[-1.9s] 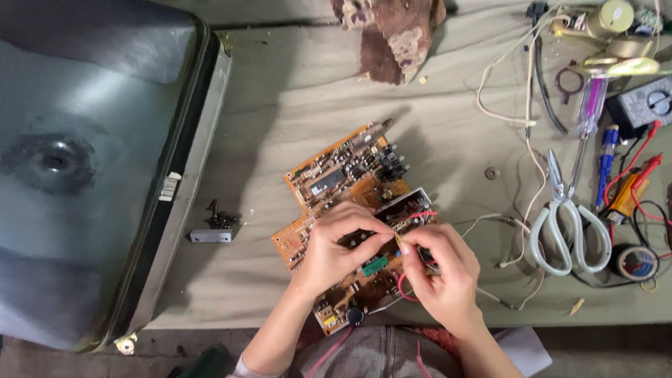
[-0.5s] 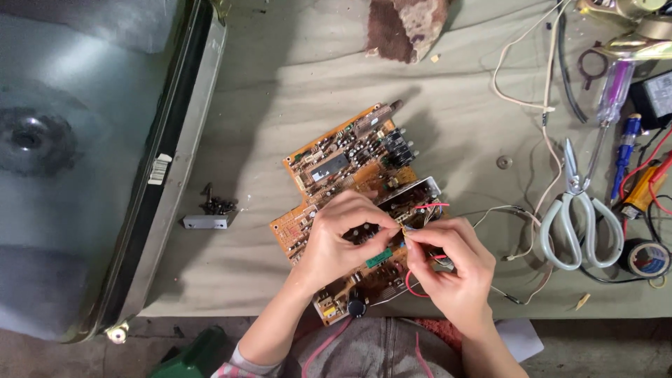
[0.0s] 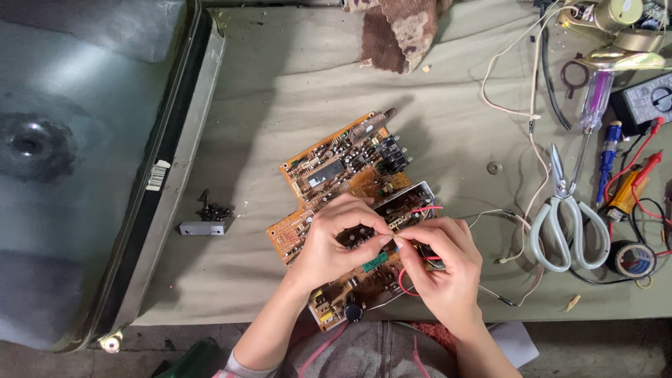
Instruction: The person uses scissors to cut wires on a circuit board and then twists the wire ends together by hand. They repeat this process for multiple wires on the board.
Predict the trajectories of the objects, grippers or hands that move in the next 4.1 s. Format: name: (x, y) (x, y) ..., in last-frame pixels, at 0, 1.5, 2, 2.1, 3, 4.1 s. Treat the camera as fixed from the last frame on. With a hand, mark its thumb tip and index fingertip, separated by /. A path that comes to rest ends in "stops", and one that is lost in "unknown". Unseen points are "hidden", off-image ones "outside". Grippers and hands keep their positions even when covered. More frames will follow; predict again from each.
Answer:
thin yellow and orange wires: (397, 236) (421, 262) (424, 268) (421, 264) (397, 252) (398, 247)
left hand: (391, 235)/(388, 234) (419, 276)/(423, 255) (395, 252)/(393, 226) (395, 248)/(396, 230) (391, 248)/(394, 244) (392, 249)/(390, 228)
right hand: (401, 238)/(401, 238) (420, 265)/(423, 266) (432, 277)/(434, 273) (432, 277)/(434, 273) (400, 257)/(397, 257) (404, 237)/(407, 242)

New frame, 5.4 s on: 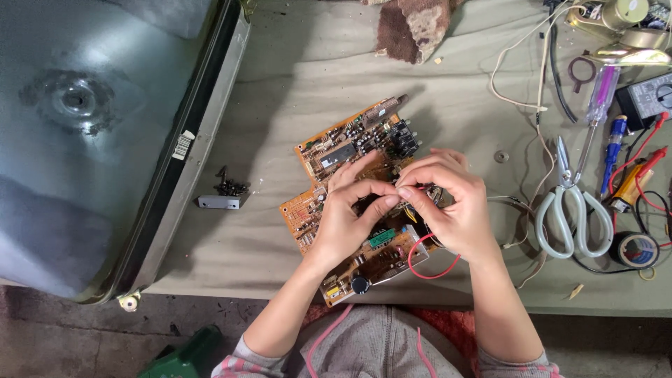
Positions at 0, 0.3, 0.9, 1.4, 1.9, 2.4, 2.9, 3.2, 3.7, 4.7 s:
thin yellow and orange wires: (406, 207) (407, 209) (387, 198) (381, 196) (385, 195) (387, 199) stops
left hand: (394, 198)/(396, 196) (397, 203)/(393, 201) (369, 179)/(370, 179) (371, 181)/(369, 178) (377, 188)/(375, 183) (379, 191)/(378, 187) (374, 188)/(375, 184) (377, 188)/(375, 178) (373, 190)/(359, 174) (375, 193)/(352, 184)
right hand: (398, 186)/(402, 192) (399, 187)/(400, 191) (393, 199)/(388, 191) (382, 200)/(384, 200) (388, 203)/(393, 200) (389, 209)/(395, 207) (387, 211)/(389, 206) (386, 202)/(386, 200) (392, 200)/(392, 205) (397, 209)/(404, 212)

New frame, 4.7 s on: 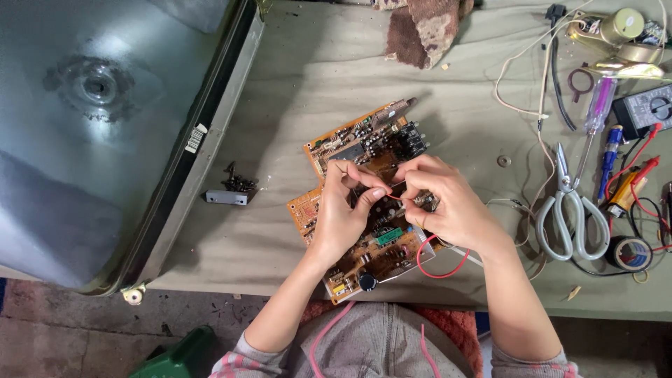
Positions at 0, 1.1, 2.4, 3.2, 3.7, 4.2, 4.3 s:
thin yellow and orange wires: (395, 197) (418, 211) (429, 216) (419, 220) (421, 212) (409, 215) (408, 217)
left hand: (386, 189)/(364, 180) (410, 201)/(407, 200) (420, 213)/(422, 210) (411, 214)/(415, 218) (400, 206)/(406, 212) (405, 214)/(396, 209) (406, 216)/(397, 208)
right hand: (406, 206)/(413, 209) (412, 189)/(414, 193) (452, 245)/(454, 204) (423, 212)/(422, 212) (453, 211)/(452, 211) (412, 219)/(415, 214) (415, 219)/(417, 221)

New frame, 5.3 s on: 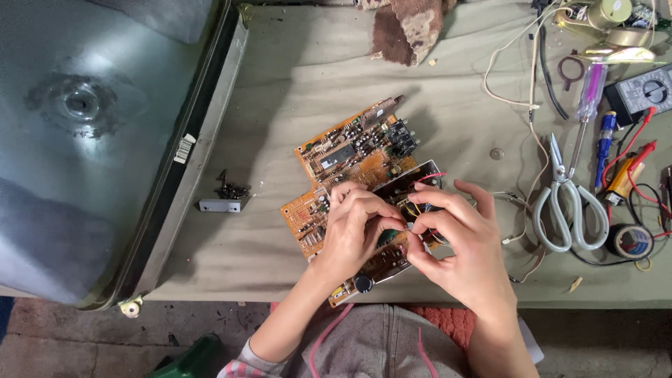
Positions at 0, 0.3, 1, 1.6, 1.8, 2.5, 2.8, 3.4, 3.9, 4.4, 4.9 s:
thin yellow and orange wires: (413, 215) (411, 213) (408, 212) (416, 210) (411, 214) (415, 234) (436, 233) (440, 239) (434, 236) (431, 231) (443, 217)
left hand: (403, 218)/(394, 213) (401, 216)/(389, 212) (397, 214)/(390, 213) (399, 212)/(388, 209) (395, 213)/(384, 213) (401, 236)/(403, 234) (426, 238)/(428, 230) (421, 247)/(427, 249) (421, 248)/(424, 246) (414, 238)/(418, 242) (423, 224)/(422, 218)
right hand: (416, 228)/(419, 234) (414, 227)/(416, 235) (417, 212)/(413, 215) (456, 214)/(453, 203) (425, 215)/(410, 196) (425, 237)/(422, 233) (428, 244)/(437, 256) (451, 245)/(447, 240) (441, 245)/(442, 253) (516, 230)/(506, 228) (454, 210)/(452, 208)

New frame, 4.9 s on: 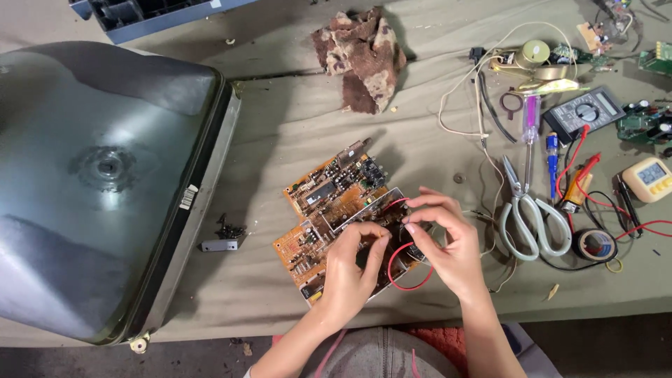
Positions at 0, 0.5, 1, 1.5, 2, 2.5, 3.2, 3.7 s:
grey-handled scissors: (522, 202) (522, 202) (525, 202) (559, 240) (443, 285) stops
left hand: (382, 237)/(382, 234) (399, 235)/(396, 227) (390, 235)/(386, 234) (398, 232)/(397, 231) (405, 236)/(405, 235) (399, 232)/(399, 233) stops
right hand: (408, 224)/(406, 223) (402, 232)/(406, 228) (541, 237)/(521, 227) (539, 253)/(548, 233) (432, 322)/(457, 299) (437, 311)/(459, 302) (438, 309)/(461, 297) (444, 303)/(463, 297)

